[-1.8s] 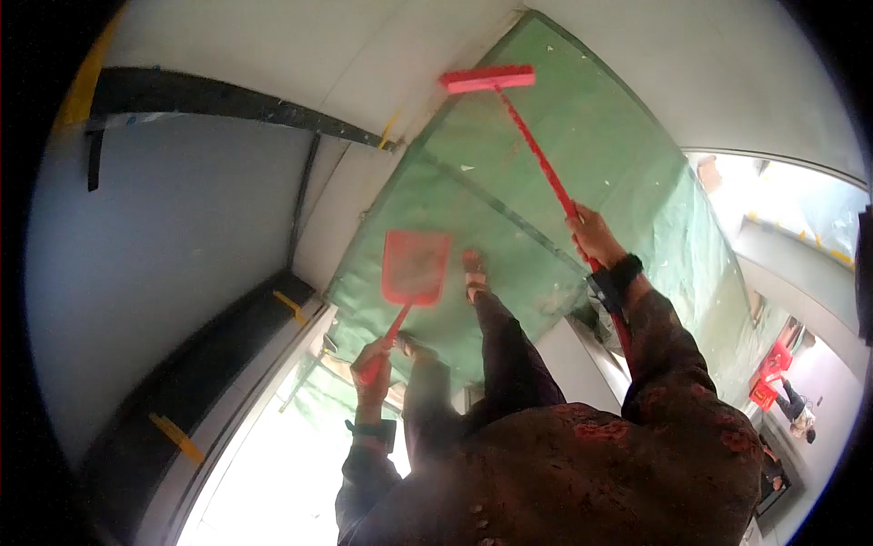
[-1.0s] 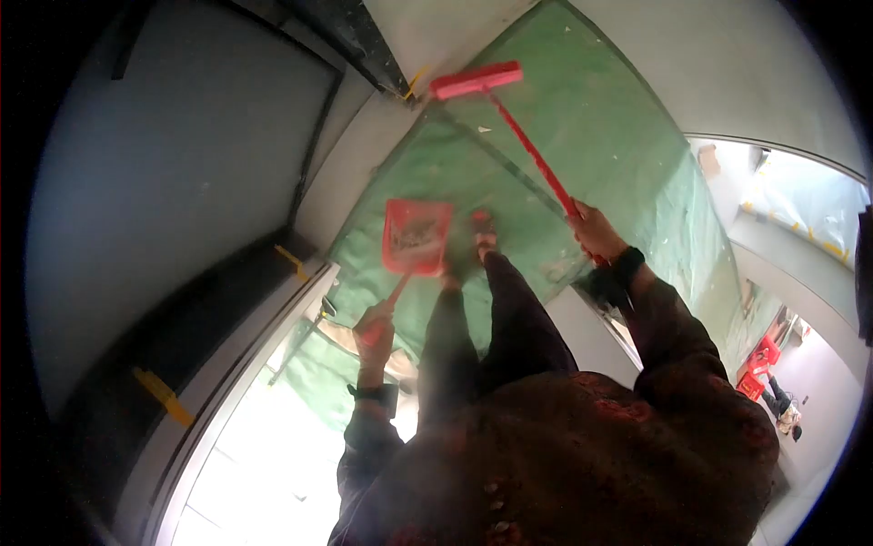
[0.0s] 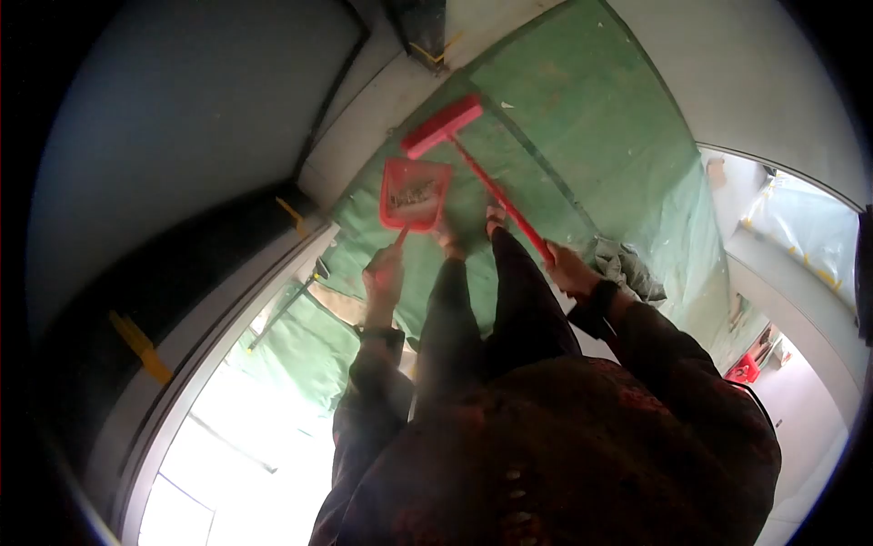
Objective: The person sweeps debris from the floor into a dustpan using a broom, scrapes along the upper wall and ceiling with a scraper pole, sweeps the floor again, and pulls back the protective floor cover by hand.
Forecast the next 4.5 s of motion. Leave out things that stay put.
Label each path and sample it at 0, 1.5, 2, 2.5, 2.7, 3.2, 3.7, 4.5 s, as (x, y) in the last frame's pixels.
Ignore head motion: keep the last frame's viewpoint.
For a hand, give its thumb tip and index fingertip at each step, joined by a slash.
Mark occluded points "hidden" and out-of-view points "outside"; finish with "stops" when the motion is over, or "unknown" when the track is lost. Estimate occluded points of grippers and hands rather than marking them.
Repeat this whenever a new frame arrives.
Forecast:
red long-handled broom: (442, 127) (654, 30) (661, 6) (696, 51) (683, 24) (710, 106) (707, 82) (717, 133)
red long-handled dustpan: (415, 195) (574, 92) (646, 60) (643, 60) (644, 67) (664, 92) (673, 110) (688, 126)
left hand: (392, 259)/(397, 254) (535, 138)/(540, 134) (613, 83)/(620, 80) (609, 73)/(618, 70) (612, 78)/(620, 75) (636, 97)/(644, 96) (649, 103)/(655, 104) (664, 111)/(670, 113)
right hand: (545, 257)/(544, 246) (681, 162)/(675, 156) (670, 88)/(667, 93) (725, 164)/(720, 165) (710, 134)/(706, 138) (727, 212)/(723, 215) (723, 186)/(719, 189) (738, 250)/(736, 250)

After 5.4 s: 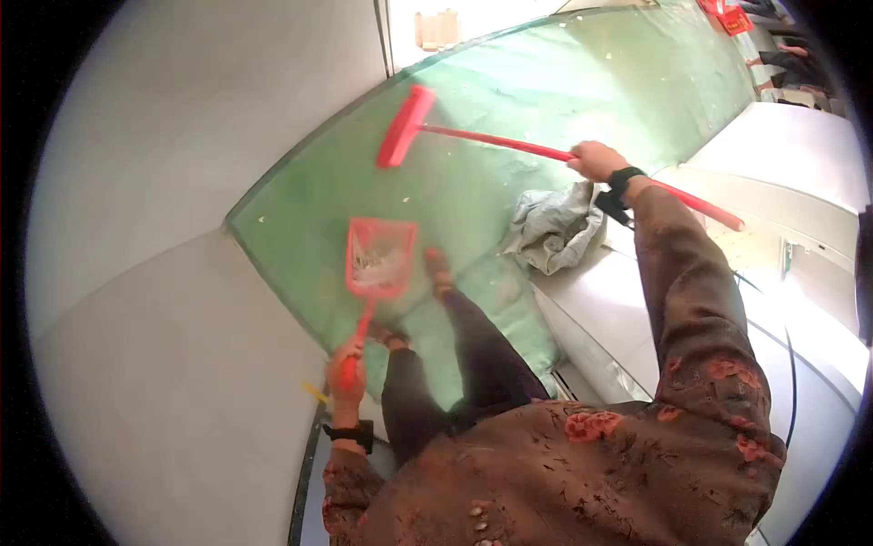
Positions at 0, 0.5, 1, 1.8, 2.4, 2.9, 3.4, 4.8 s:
red long-handled broom: (406, 127) (413, 122) (440, 121) outside outside (473, 17) (493, 8) (253, 207)
red long-handled dustpan: (379, 258) (383, 245) (370, 238) (418, 142) (437, 78) (434, 84) (434, 89) (346, 254)
flat brown cardboard piece: (436, 30) (436, 30) (436, 30) (436, 30) (436, 30) (436, 82) (429, 88) (347, 247)
left hand: (356, 355)/(357, 355) (358, 343)/(359, 340) (330, 332)/(333, 329) (405, 161)/(409, 156) (443, 28)/(445, 27) (433, 22)/(436, 20) (427, 68)/(432, 61) (323, 340)/(320, 335)
right hand: (570, 161)/(572, 157) (597, 177)/(596, 171) (613, 183)/(616, 183) (584, 85)/(584, 97) (549, 43)/(556, 50) (599, 111)/(600, 107) (623, 121)/(621, 126) (430, 206)/(432, 197)

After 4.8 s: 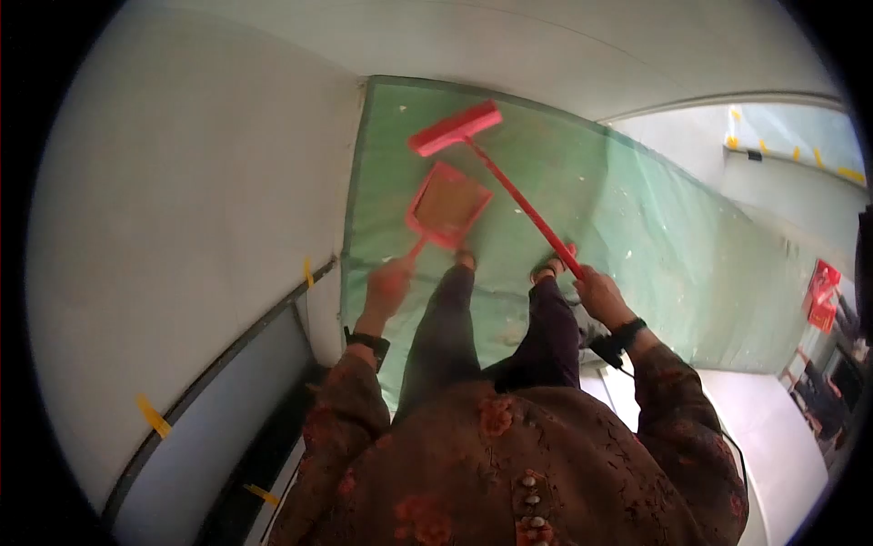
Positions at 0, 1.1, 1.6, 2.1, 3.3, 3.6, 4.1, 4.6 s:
red long-handled broom: (457, 128) (392, 152) (398, 145) (431, 158) (482, 147) (554, 164) (414, 128) (453, 126)
red long-handled dustpan: (447, 209) (407, 215) stops
flat brown cardboard piece: (449, 202) (415, 212) (415, 212) (415, 212) (415, 212) hidden hidden hidden
green protective floor cover: (532, 205) (532, 205) (532, 205) (532, 205) (494, 242) (504, 240) (511, 253) (512, 263)
left hand: (404, 276)/(407, 270) (331, 326)/(331, 311) (316, 201)/(320, 197) (354, 171)/(351, 167) (386, 177)/(388, 177) (411, 202)/(412, 201) (403, 217)/(403, 216) (397, 221)/(398, 222)
right hand: (578, 278)/(582, 273) (542, 243)/(549, 238) (553, 236)/(559, 231) (572, 259)/(583, 260) (623, 318)/(633, 328) (647, 376)/(652, 386) (580, 275)/(590, 282) (610, 213)/(624, 226)

